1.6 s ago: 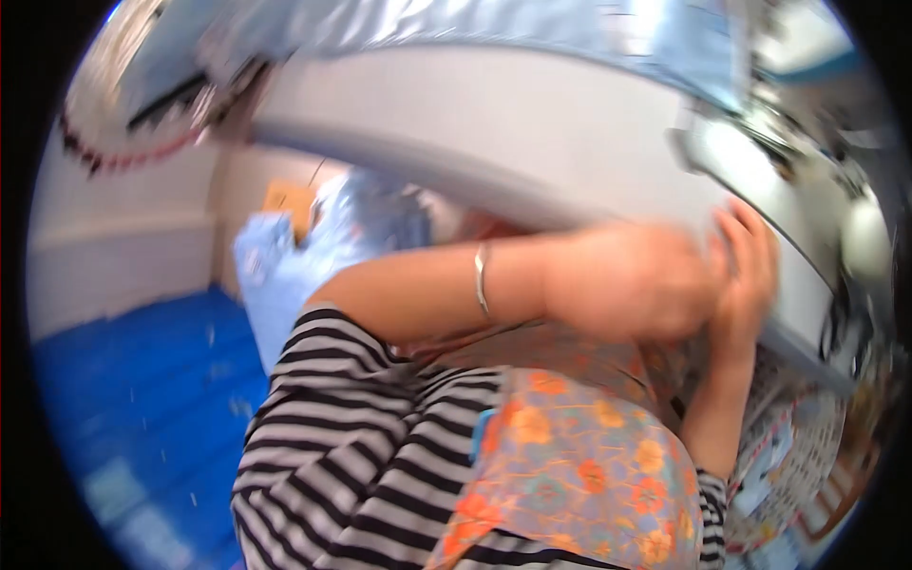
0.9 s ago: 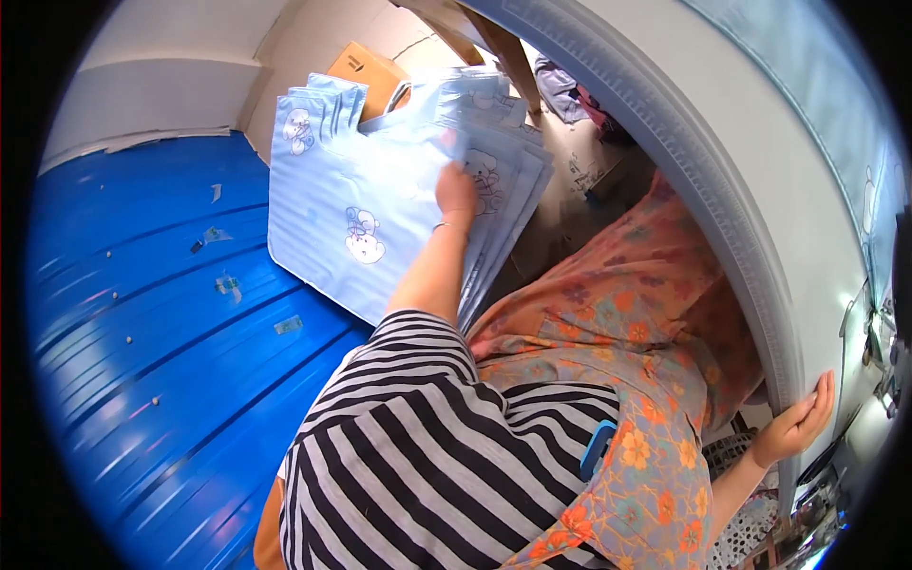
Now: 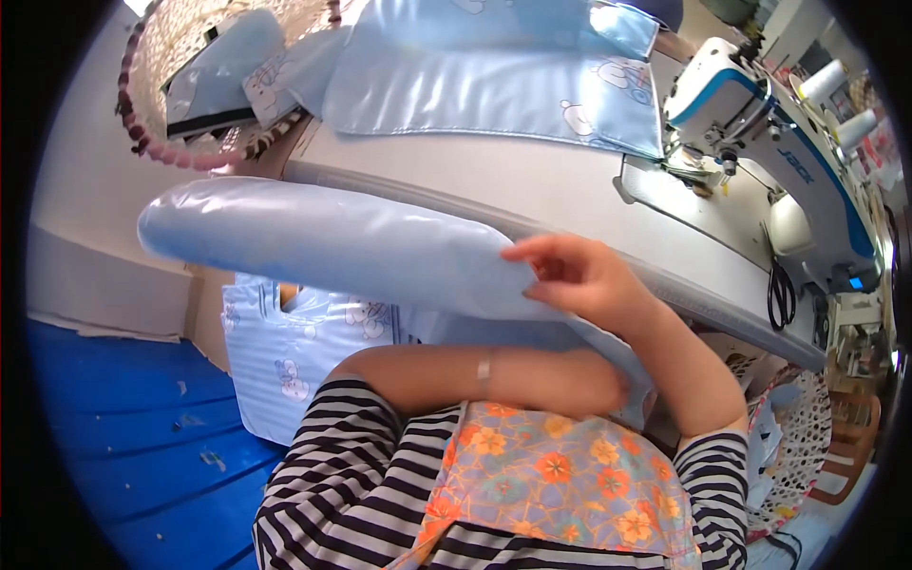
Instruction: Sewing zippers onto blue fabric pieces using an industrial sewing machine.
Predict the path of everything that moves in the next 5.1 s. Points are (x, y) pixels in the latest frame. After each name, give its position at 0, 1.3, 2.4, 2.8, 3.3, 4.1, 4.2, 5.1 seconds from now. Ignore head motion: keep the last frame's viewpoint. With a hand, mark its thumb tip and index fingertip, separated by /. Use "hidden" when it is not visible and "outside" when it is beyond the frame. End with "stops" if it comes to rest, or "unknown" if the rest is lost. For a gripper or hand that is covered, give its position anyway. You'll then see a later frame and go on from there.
large blue bear-print fabric panel: (385, 256) (508, 188) (472, 188) (465, 192) (461, 191) (484, 186) (500, 178) (500, 177)
small blue fabric piece with black zipper: (292, 78) (292, 78) (355, 27) (615, 211) (600, 216) (602, 228) (600, 231) (595, 229)
left hand: (605, 415)/(617, 405) (542, 225)/(532, 170) (337, 59)/(334, 49) (570, 259)/(581, 234) (598, 160)/(602, 130) (605, 165)/(625, 150) (623, 187)/(644, 177) (638, 193)/(648, 183)
right hand: (537, 302)/(504, 246) (525, 339)/(505, 292) (626, 240)/(635, 204) (643, 225)/(642, 198) (642, 227)/(636, 195) (642, 251)/(648, 230) (642, 252)/(647, 232) (643, 254)/(643, 237)

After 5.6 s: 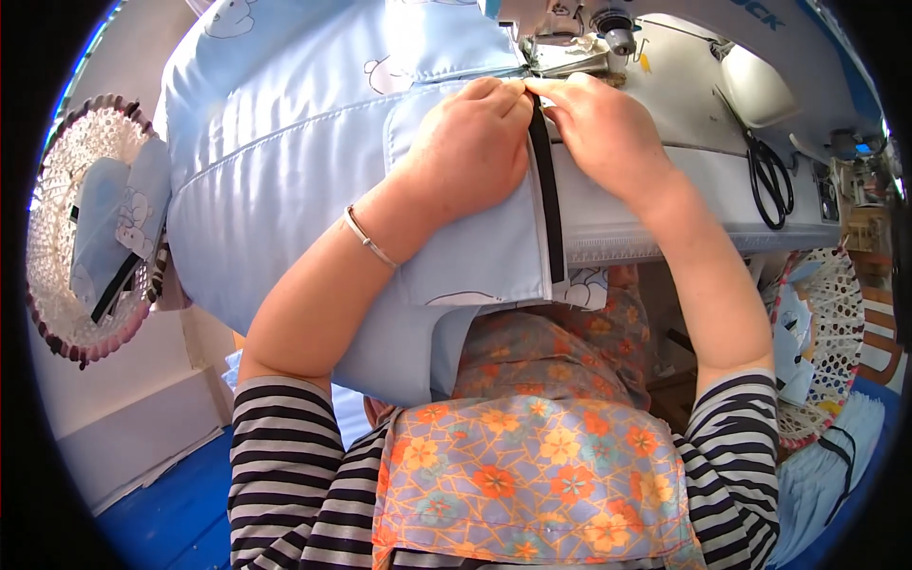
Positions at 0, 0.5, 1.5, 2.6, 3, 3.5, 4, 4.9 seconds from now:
large blue bear-print fabric panel: (314, 199) (313, 180) (312, 175) (314, 163) (322, 171) (317, 174) (315, 137) (312, 119)
small blue fabric piece with black zipper: (473, 199) (464, 181) (475, 163) (469, 111) (480, 107) (467, 105) (445, 62) (444, 30)
left hand: (517, 134)/(525, 101) (523, 127)/(525, 106) (515, 121)/(530, 98) (513, 129)/(525, 116) (520, 187)/(541, 169) (513, 194)/(534, 162) (507, 130)/(525, 111) (496, 84)/(519, 77)
right hand: (554, 109)/(540, 85) (558, 106)/(540, 85) (582, 101)/(579, 87) (568, 151)/(551, 129) (581, 155)/(562, 137) (579, 171)/(560, 155) (567, 115)/(544, 98) (608, 58)/(609, 47)

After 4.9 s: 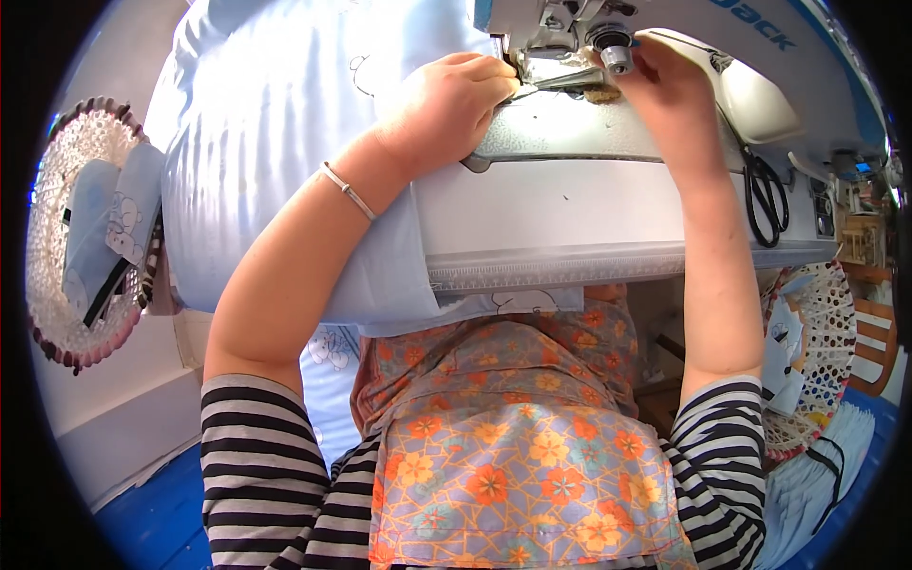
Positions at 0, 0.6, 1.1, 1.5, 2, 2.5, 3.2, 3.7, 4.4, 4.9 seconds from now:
large blue bear-print fabric panel: (299, 128) (301, 194) (373, 253) (345, 200) (305, 166) (285, 200) (292, 186) (294, 184) (302, 169) (305, 167)
small blue fabric piece with black zipper: hidden hidden hidden (797, 359) (773, 352) (782, 353) (463, 233) (462, 243) (459, 229) (455, 208)
left hand: (488, 95)/(512, 88) (408, 367)/(424, 352) (388, 259)/(368, 195) (342, 94)/(355, 55) (427, 165)/(450, 122) (440, 173)/(450, 130) (419, 139)/(411, 98) (473, 122)/(495, 101) (500, 139)/(523, 116) (506, 134)/(520, 114)
right hand: (604, 72)/(607, 59) (471, 299)/(475, 269) (418, 237)/(409, 212) (449, 241)/(454, 182) (770, 344)/(768, 338) (795, 360)/(797, 352) (541, 144)/(546, 130) (530, 141)/(529, 134) (545, 114)/(534, 96) (548, 115)/(535, 100)

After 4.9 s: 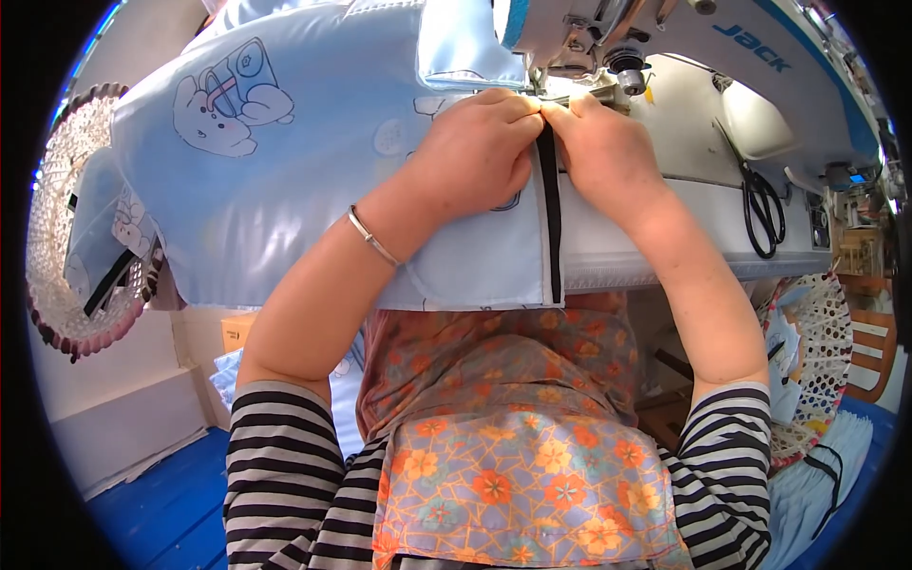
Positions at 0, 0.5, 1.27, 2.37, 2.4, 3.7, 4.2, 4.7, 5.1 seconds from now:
large blue bear-print fabric panel: (328, 164) (328, 148) (325, 153) (324, 110) (324, 110) (334, 69) (411, 56) stops
small blue fabric piece with black zipper: (484, 207) (485, 195) (485, 172) (474, 92) (473, 91) (461, 50) (469, 30) stops
large blue bear-print fabric panel: hidden hidden hidden hidden hidden hidden (269, 387) (313, 413) (312, 416)
left hand: (522, 146)/(536, 128) (521, 130)/(531, 115) (515, 184)/(539, 162) (512, 133)/(535, 112) (511, 131)/(535, 110) (496, 114)/(523, 102) (492, 323)/(501, 304) (363, 344)/(337, 338) (351, 348)/(347, 345)
right hand: (562, 130)/(550, 115) (615, 85)/(613, 72) (572, 190)/(556, 168) (568, 184)/(551, 162) (567, 183)/(550, 161) (629, 85)/(632, 76) (589, 214)/(575, 196) (631, 195)/(618, 175) (636, 195)/(625, 175)

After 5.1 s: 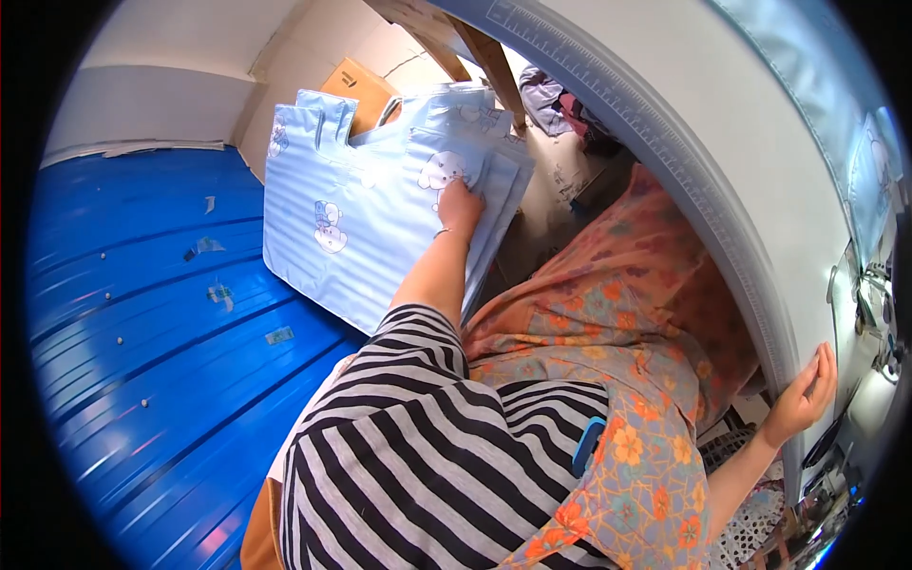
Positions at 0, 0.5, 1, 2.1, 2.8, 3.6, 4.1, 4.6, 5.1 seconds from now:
large blue bear-print fabric panel: (370, 221) (468, 38) (726, 264) (763, 232) (799, 252) (811, 236) (831, 237) (853, 259) (847, 260)
small blue fabric piece with black zipper: outside outside outside outside hidden (803, 263) (795, 270) (789, 264) (784, 270)
left hand: (468, 191)/(463, 184) (575, 178)/(592, 148) (665, 423)/(671, 416) (737, 157)/(760, 125) unknown
right hand: (819, 362)/(824, 345) (851, 306)/(847, 272) (736, 302)/(722, 264) (794, 282)/(816, 253) (796, 288)/(819, 257) (822, 315)/(837, 288) (801, 319)/(811, 313) (802, 323)/(810, 319) (806, 329)/(810, 321)

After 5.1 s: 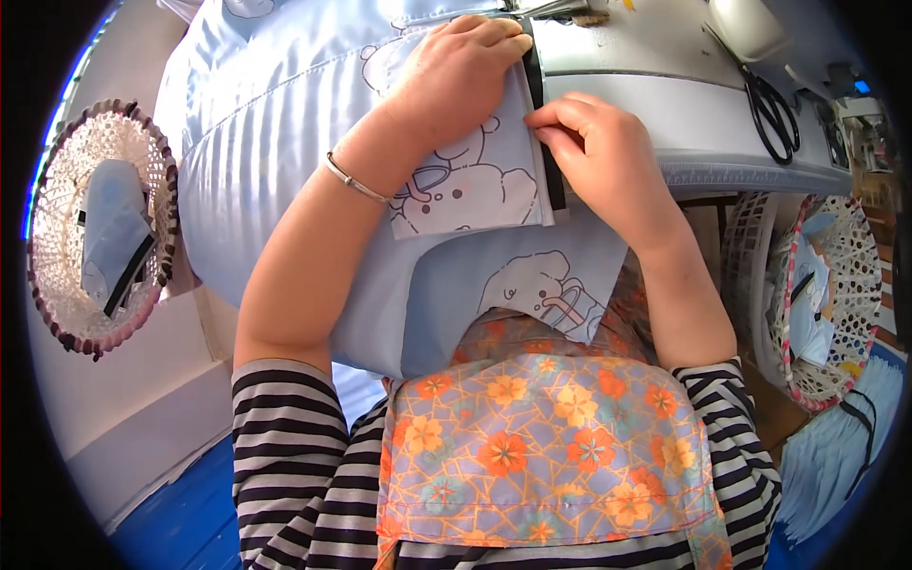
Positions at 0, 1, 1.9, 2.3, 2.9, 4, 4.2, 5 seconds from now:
large blue bear-print fabric panel: (306, 164) (308, 167) (318, 146) (315, 138) (303, 131) (312, 128) (309, 127) (299, 99)
small blue fabric piece with black zipper: (467, 140) (459, 135) (474, 116) (469, 113) (454, 69) (442, 32) (438, 28) outside
left hand: (498, 58)/(527, 37) (497, 63)/(518, 43) (503, 44)/(523, 33) (490, 41)/(510, 23) (493, 63)/(510, 44) (502, 97)/(524, 72) (496, 90)/(518, 60) (470, 27)/(499, 15)
right hand: (548, 130)/(541, 120) (546, 45)/(523, 29) outside (547, 54)/(543, 40) (552, 83)/(528, 63) (567, 71)/(543, 59) (563, 67)/(539, 55) outside

